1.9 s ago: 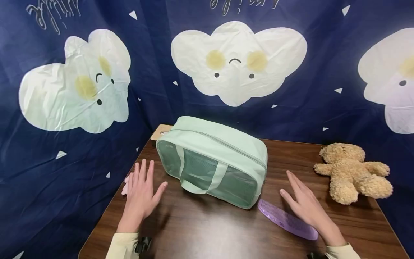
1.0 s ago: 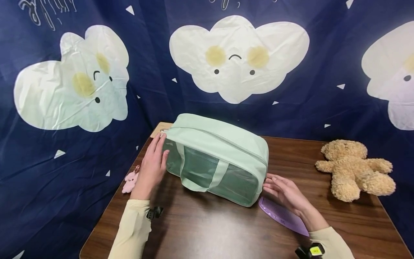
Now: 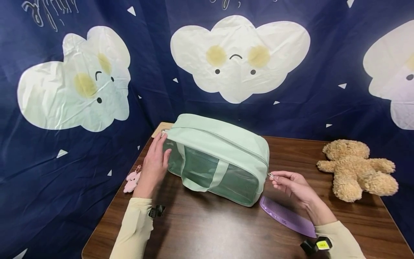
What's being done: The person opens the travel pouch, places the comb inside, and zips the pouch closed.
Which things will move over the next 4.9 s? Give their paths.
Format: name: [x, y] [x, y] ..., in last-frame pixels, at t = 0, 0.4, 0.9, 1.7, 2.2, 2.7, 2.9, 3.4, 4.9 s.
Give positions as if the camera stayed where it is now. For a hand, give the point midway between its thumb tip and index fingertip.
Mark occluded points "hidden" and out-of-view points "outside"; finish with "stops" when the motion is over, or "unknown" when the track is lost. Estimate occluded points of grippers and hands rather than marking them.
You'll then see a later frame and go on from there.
right hand: [269, 178] [269, 168] [263, 158] [242, 142] [227, 135] [216, 129] [212, 127] [203, 125] [180, 121]

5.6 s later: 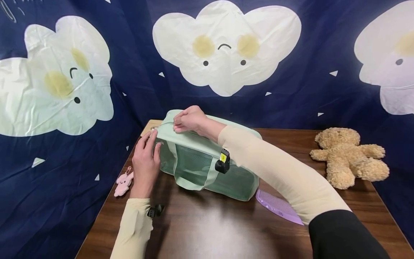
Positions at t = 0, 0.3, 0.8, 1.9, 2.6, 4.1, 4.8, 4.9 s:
right hand: [167, 121] [170, 122] [181, 122] [259, 129] [278, 168] [272, 209] [275, 203] [276, 201]

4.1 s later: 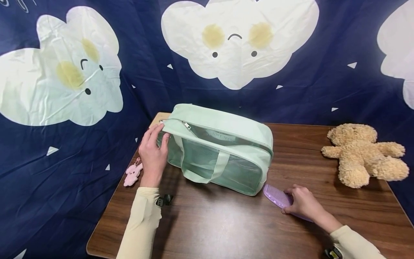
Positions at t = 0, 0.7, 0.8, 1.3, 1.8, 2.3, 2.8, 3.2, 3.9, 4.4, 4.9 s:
purple comb: [294, 206] [297, 203] [298, 201] [300, 184] [299, 169] [289, 156] [269, 144] [254, 137] [238, 132] [228, 133] [221, 134]
right hand: [279, 205] [283, 199] [284, 197] [288, 177] [288, 162] [278, 150] [258, 139] [243, 133] [224, 127] [213, 130] [210, 135]

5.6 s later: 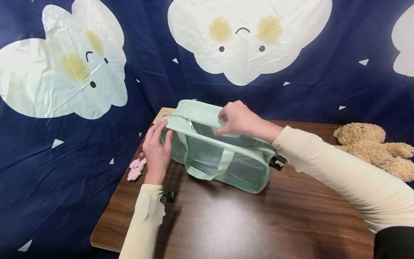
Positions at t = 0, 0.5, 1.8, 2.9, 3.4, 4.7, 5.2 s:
right hand: [216, 129] [202, 119] [189, 123] [185, 129] [185, 129] [212, 128] [223, 131]

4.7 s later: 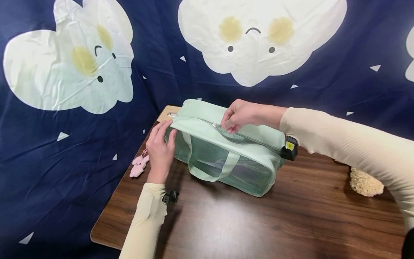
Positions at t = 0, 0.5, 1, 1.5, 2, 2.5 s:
right hand: [219, 128] [229, 132] [245, 136] [266, 146] [285, 157] [291, 166]

